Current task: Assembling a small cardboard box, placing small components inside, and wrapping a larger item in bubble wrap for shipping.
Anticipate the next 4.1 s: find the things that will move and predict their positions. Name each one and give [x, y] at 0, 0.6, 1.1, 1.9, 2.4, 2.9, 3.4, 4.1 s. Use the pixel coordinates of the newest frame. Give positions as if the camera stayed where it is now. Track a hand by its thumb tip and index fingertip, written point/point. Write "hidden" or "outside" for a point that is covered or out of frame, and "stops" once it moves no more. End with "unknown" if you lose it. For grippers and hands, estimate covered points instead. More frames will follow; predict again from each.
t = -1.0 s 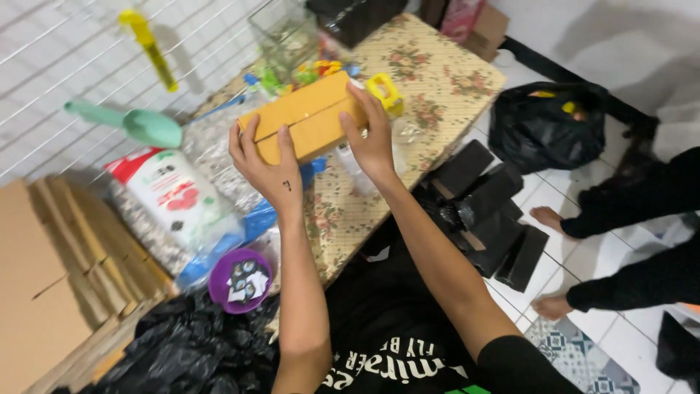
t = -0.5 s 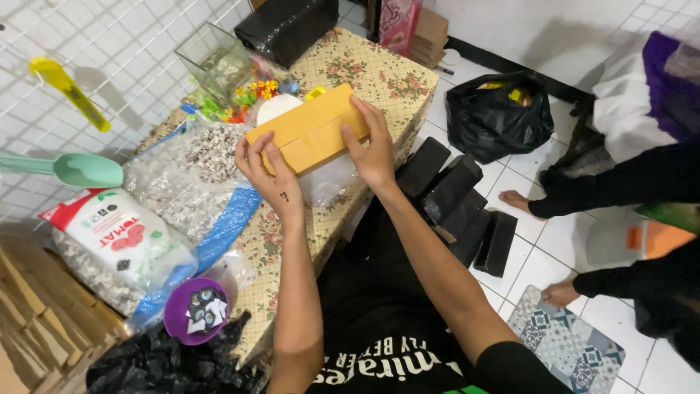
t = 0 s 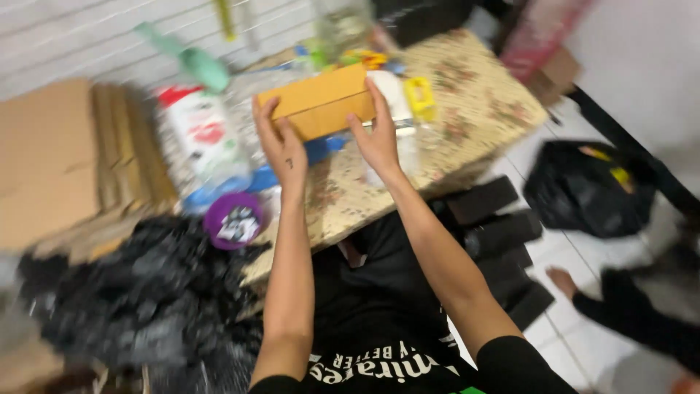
small yellow-brown cardboard box: [315, 103] [261, 94] [262, 104] stops
black bubble wrap sheet: hidden outside outside outside outside outside outside [162, 296]
left hand: [279, 118]/[274, 98] [239, 115]/[229, 97] [199, 214]/[194, 198] outside outside outside outside [165, 346]/[119, 353]
right hand: [351, 114]/[369, 77] [277, 97]/[276, 70] [206, 162]/[194, 159] outside outside outside outside [132, 373]/[83, 355]

